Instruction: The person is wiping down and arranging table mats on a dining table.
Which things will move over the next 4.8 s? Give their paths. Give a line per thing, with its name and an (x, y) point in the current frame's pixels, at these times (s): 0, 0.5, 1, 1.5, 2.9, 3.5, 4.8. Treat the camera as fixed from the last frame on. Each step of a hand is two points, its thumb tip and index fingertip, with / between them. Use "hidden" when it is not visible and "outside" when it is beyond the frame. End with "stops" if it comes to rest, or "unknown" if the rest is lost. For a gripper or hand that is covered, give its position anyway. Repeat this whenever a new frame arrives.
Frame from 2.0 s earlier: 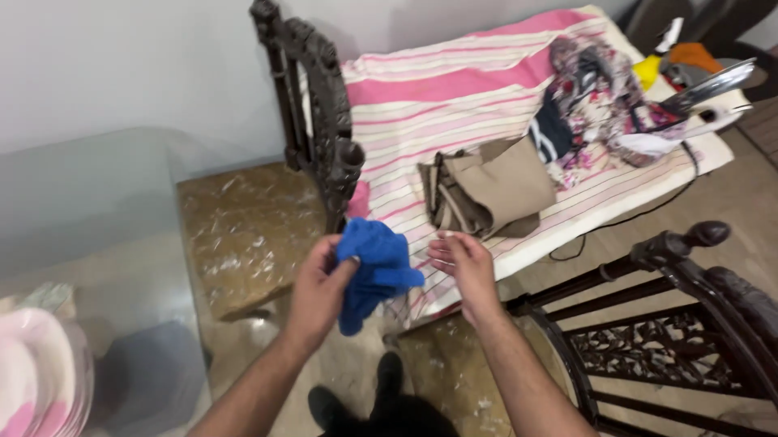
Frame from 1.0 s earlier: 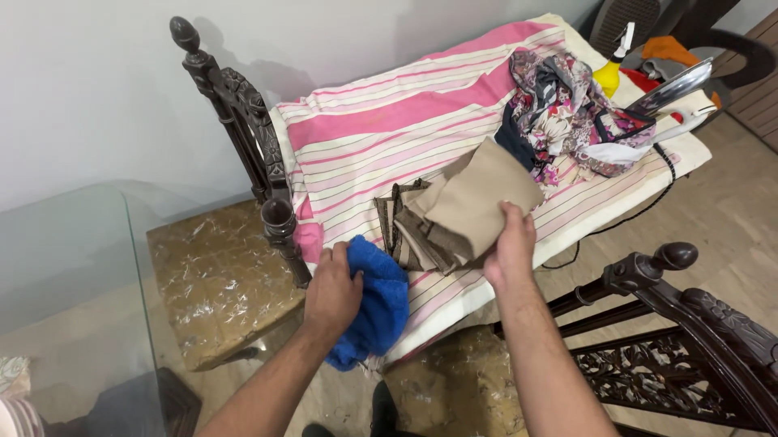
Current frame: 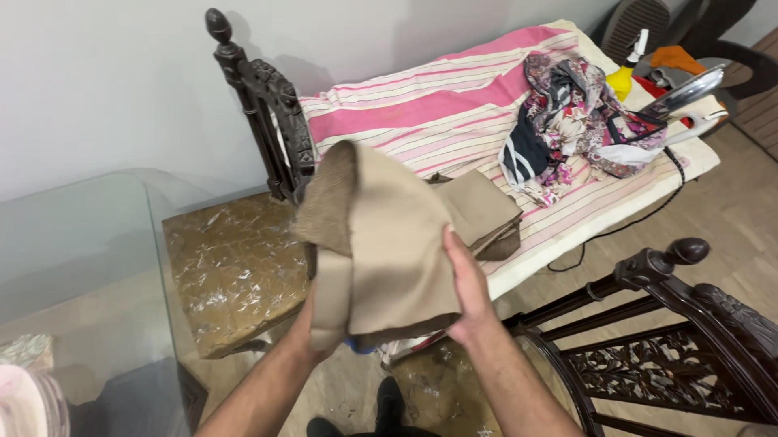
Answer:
brown table mat with beige backing: (387, 243) (142, 313) (61, 344) (178, 328) (322, 308) outside outside
folded beige-backed table mat: hidden (326, 286) (298, 320) (370, 287) (439, 226) (439, 226) hidden
left hand: (360, 270)/(379, 261) (223, 266)/(236, 248) (100, 325)/(117, 305) (217, 303)/(235, 287) (331, 273)/(345, 255) (140, 338)/(139, 304) outside/(8, 275)
right hand: (449, 232)/(424, 237) (285, 309)/(268, 310) (306, 281)/(297, 297) (394, 237)/(376, 252) (486, 235)/(504, 212) (147, 402)/(124, 335) (69, 137)/(78, 153)

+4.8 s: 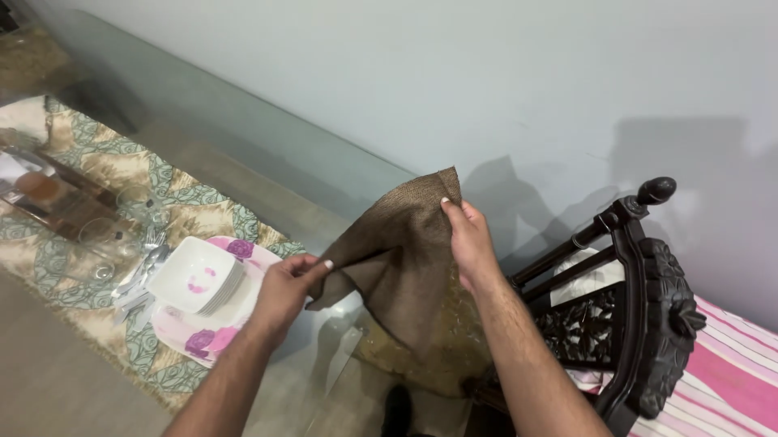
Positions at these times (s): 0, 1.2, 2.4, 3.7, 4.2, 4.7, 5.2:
brown table mat with beige backing: (395, 257) (367, 213) (364, 193) (367, 190) (355, 198) stops
left hand: (326, 266)/(327, 270) (292, 211)/(301, 201) (375, 238)/(351, 200) (370, 249)/(358, 207) (376, 280)/(371, 238) (419, 329)/(430, 303) (629, 432)/(680, 411)
right hand: (446, 204)/(434, 210) (388, 155)/(391, 159) (386, 224)/(396, 188) (398, 221)/(414, 193) (414, 253)/(432, 231) (427, 319)/(440, 291) (636, 433)/(675, 391)

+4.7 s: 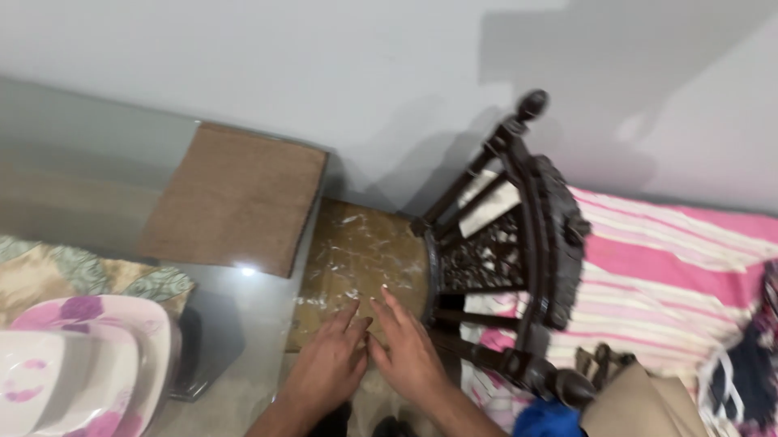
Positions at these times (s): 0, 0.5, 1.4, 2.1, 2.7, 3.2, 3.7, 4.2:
blue cleaning cloth: (547, 422) (547, 422) (547, 422) outside (382, 314) (268, 245) (229, 186) (334, 181)
left hand: (365, 355)/(369, 319) outside outside outside (292, 334)/(298, 286) (117, 223)/(139, 203) (33, 101)/(62, 90) (308, 163)/(317, 148)
right hand: (371, 340)/(376, 300) outside/(674, 411) outside outside (420, 318)/(410, 300) (270, 212)/(282, 193) (236, 122)/(235, 122) (273, 174)/(261, 154)

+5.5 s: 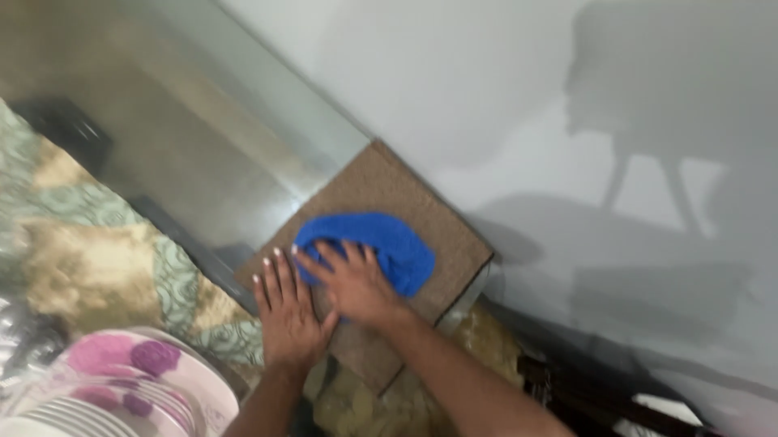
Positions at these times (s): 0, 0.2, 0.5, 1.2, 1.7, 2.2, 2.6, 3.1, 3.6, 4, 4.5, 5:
blue cleaning cloth: (371, 249) (412, 207) (351, 215) (362, 215) (384, 250) (446, 274) (518, 272) (407, 279) (504, 329) (358, 294) (353, 328) (278, 356)
left hand: (344, 304)/(295, 258) (346, 294)/(289, 248) (342, 298)/(281, 254) (343, 295)/(284, 250) (346, 295)/(289, 249) (357, 322)/(285, 255) (355, 323)/(279, 256) (357, 324)/(280, 255) (352, 329)/(274, 269) (278, 246)/(321, 208) (287, 234)/(328, 199) (248, 278)/(316, 217)
right hand: (323, 292)/(296, 252) (374, 218)/(345, 183) (308, 248)/(296, 240) (355, 258)/(320, 221) (366, 283)/(335, 256) (393, 289)/(377, 254) (494, 285)/(493, 241) (377, 307)/(355, 268) (512, 286)/(519, 262) (343, 257)/(351, 224) (340, 353)/(313, 323) (281, 381)/(250, 354)

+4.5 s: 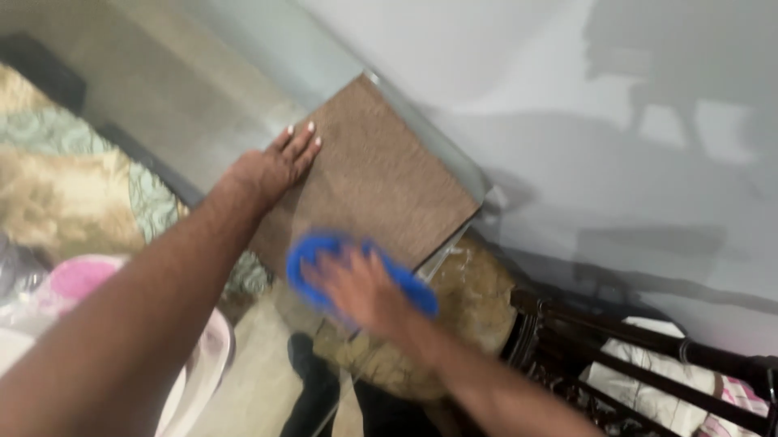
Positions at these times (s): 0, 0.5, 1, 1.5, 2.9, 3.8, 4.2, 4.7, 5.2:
blue cleaning cloth: (346, 273) (269, 297) (317, 265) (397, 280) (391, 166) (356, 152) (477, 223) (364, 246) (372, 229)
left hand: (276, 177)/(319, 140) (236, 222)/(306, 158) (243, 208)/(312, 139) (244, 222)/(304, 142) (236, 204)/(307, 138) (232, 199)/(297, 133) (228, 207)/(300, 136) (263, 263)/(288, 170) (337, 306)/(260, 219)
right hand: (333, 297)/(305, 267) (273, 320)/(240, 294) (307, 296)/(276, 261) (389, 285)/(384, 255) (381, 173)/(396, 134) (342, 172)/(347, 126) (478, 226)/(492, 194) (367, 256)/(368, 218) (353, 244)/(361, 198)

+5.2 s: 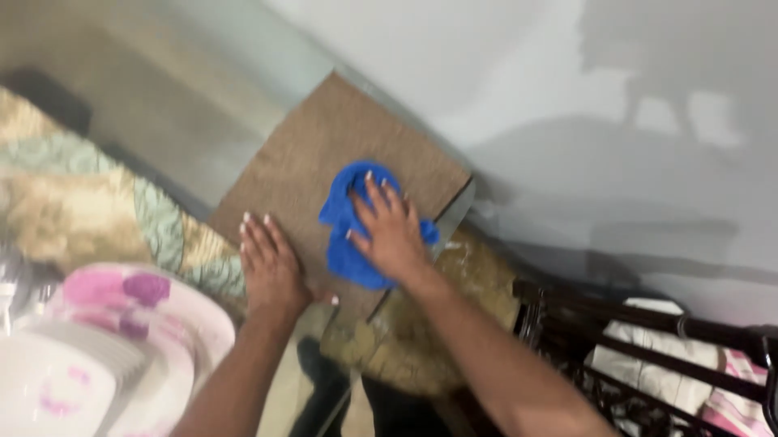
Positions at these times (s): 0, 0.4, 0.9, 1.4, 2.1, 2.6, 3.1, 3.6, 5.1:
blue cleaning cloth: (367, 225) (390, 208) (386, 221) (424, 206) (316, 176) (268, 221) (356, 131) (435, 195) (491, 250)
left hand: (338, 300)/(260, 220) (337, 306)/(263, 220) (360, 311)/(280, 239) (358, 307)/(277, 233) (346, 307)/(272, 230) (349, 313)/(287, 247) (347, 312)/(271, 236) stops
right hand: (349, 240)/(355, 195) (380, 223)/(375, 179) (389, 232)/(374, 198) (435, 212)/(412, 195) (322, 189)/(285, 167) (271, 252)/(240, 247) (372, 145)/(333, 115) (444, 209)/(418, 181) (508, 261)/(512, 231)

